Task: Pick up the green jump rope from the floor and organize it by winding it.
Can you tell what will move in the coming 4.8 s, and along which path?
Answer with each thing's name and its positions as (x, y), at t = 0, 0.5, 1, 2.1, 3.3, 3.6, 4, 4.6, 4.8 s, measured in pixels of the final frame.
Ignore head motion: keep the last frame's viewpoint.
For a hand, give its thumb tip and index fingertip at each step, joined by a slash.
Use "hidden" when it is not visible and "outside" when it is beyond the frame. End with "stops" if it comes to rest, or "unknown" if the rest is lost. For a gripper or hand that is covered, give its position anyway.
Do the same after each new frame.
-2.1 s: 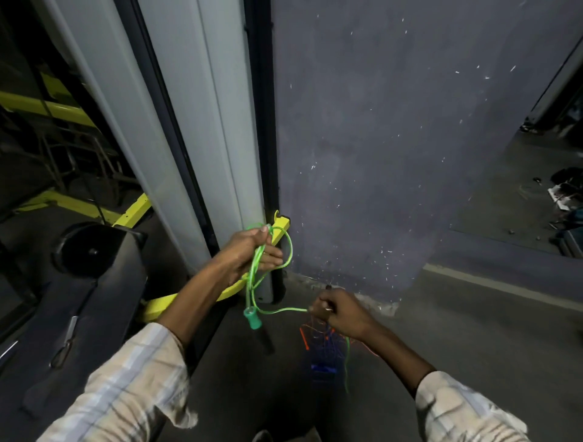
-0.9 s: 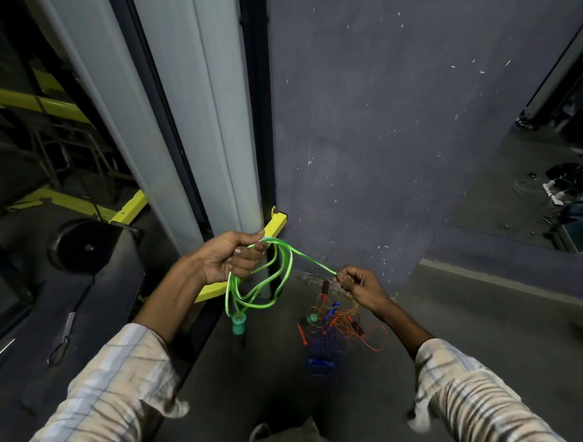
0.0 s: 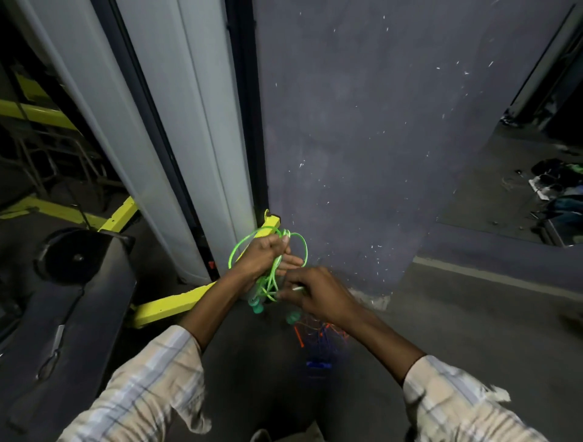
green jump rope: (271, 272) (270, 302) (248, 285) (270, 295) (272, 254) (273, 275) (284, 269) (298, 225) (302, 188)
left hand: (290, 236)/(289, 252) (294, 267)/(286, 280) (260, 242)/(245, 254) (298, 248)/(296, 262) (276, 219)/(273, 232) (291, 246)/(282, 255) (292, 233)/(282, 242) (295, 172)/(297, 188) (294, 127)/(298, 148)
right hand: (278, 294)/(291, 293) (285, 272)/(294, 267) (329, 278)/(325, 286) (270, 298)/(270, 293) (304, 265)/(301, 268) (287, 274)/(308, 223) (299, 241)/(316, 263) (310, 183)/(330, 200) (320, 134)/(311, 152)

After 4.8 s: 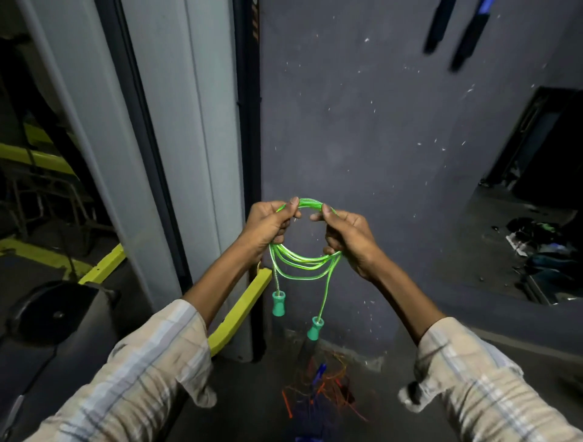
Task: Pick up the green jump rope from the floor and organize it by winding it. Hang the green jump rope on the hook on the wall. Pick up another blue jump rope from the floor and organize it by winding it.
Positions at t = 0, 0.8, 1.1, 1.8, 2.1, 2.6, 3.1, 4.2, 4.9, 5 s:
green jump rope: (303, 255) (342, 128) (353, 119) outside outside outside outside outside stops
left hand: (297, 199)/(300, 217) (345, 82)/(345, 83) (360, 51)/(363, 69) outside outside outside outside (406, 16)/outside (350, 214)/(342, 203) (341, 247)/(330, 240)
right hand: (322, 207)/(312, 221) (347, 52)/(350, 70) (370, 64)/(364, 72) outside outside outside outside outside (380, 209)/(384, 203) (369, 248)/(373, 242)

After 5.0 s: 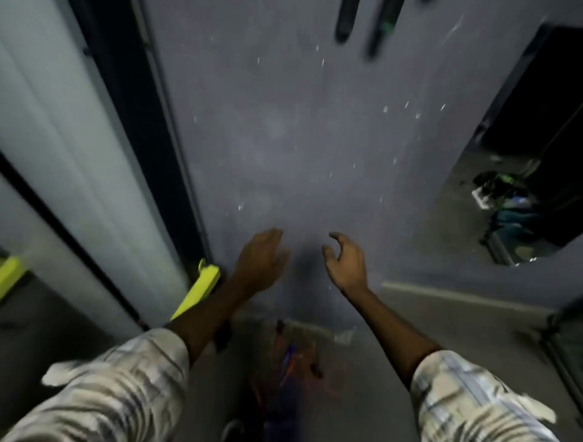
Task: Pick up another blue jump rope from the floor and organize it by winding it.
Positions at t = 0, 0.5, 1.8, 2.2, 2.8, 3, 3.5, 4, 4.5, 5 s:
blue jump rope with all-blue handles: (283, 401) (283, 401) (284, 392) (276, 400) (246, 392) (252, 396) outside outside outside outside
left hand: (286, 250)/(275, 237) (255, 397)/(254, 386) (249, 434)/(246, 434) (260, 415)/(257, 416) (252, 400)/(249, 403) (248, 406)/(250, 407) (257, 429)/outside outside outside outside
right hand: (325, 246)/(330, 236) (295, 391)/(299, 381) (282, 414)/(292, 416) (275, 415)/(280, 417) (242, 419)/(253, 419) (240, 435)/(247, 424) (268, 430)/outside outside outside/(264, 436) outside

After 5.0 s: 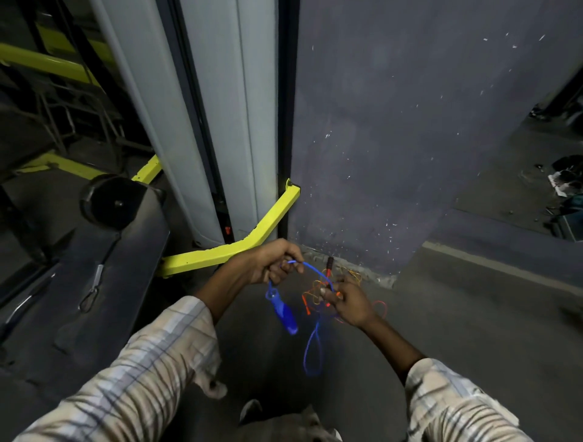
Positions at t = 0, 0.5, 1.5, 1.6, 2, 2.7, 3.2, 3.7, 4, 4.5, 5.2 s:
blue jump rope with all-blue handles: (302, 292) (293, 259) (272, 258) (278, 275) (285, 261) (259, 252) (298, 293) (258, 251) (259, 244) (290, 286) (275, 259)
left hand: (301, 261)/(300, 272) (280, 223)/(280, 227) (281, 244)/(290, 249) (291, 256)/(300, 262) (294, 237)/(291, 244) (265, 219)/(271, 227) (305, 262)/(310, 268) (258, 217)/(249, 224) (250, 216)/(250, 226) (302, 261)/(303, 269) (272, 222)/(269, 233)
right hand: (321, 287)/(324, 301) (337, 279)/(334, 290) (295, 269)/(295, 269) (293, 255)/(296, 252) (326, 246)/(327, 258) (327, 288)/(333, 296) (311, 256)/(321, 256) (370, 278)/(370, 285) (359, 280)/(366, 291) (299, 267)/(306, 264) (346, 268)/(348, 279)

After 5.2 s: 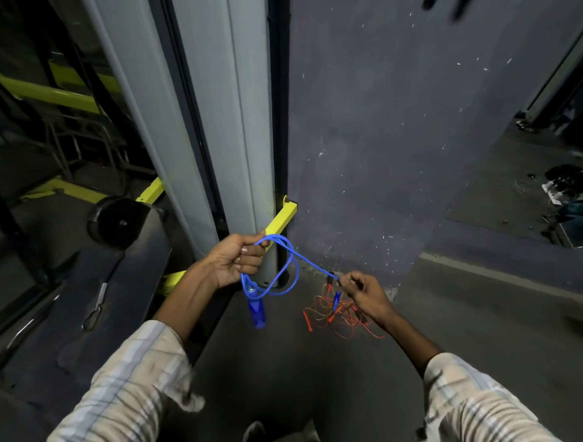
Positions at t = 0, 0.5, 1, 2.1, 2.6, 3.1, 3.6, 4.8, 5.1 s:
blue jump rope with all-blue handles: (271, 271) (227, 246) (278, 283) (251, 244) (263, 246) (291, 299) (267, 281) (289, 286) (287, 304)
left hand: (267, 235)/(264, 245) (210, 213)/(210, 223) (287, 244)/(285, 260) (241, 199)/(239, 215) (259, 219)/(267, 225) (288, 269)/(294, 268) (277, 243)/(275, 253) (298, 266)/(302, 264) (293, 269)/(297, 277)
right hand: (340, 278)/(341, 288) (366, 300)/(370, 305) (294, 284)/(300, 288) (347, 281)/(347, 289) (306, 281)/(316, 288) (286, 266)/(297, 257) (325, 262)/(325, 270) (289, 270)/(293, 267) (293, 266)/(302, 262)

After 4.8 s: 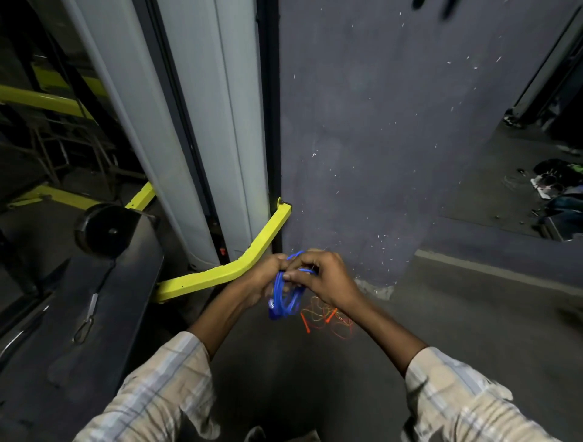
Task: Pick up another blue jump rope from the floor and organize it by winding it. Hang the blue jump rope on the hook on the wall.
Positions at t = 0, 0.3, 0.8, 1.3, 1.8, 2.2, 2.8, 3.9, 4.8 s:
blue jump rope with all-blue handles: (286, 293) (284, 311) (268, 290) (295, 281) (294, 290) (293, 265) (303, 140) outside outside
left hand: (295, 271)/(298, 270) (289, 275)/(294, 282) (273, 254)/(268, 264) (297, 251)/(290, 263) (304, 280)/(297, 283) (305, 221)/(291, 242) (295, 97)/(303, 93) outside outside
right hand: (286, 276)/(290, 272) (290, 272)/(299, 268) (325, 276)/(327, 284) (288, 284)/(296, 247) (300, 267)/(299, 269) (307, 243)/(300, 249) (319, 104)/(316, 116) outside outside

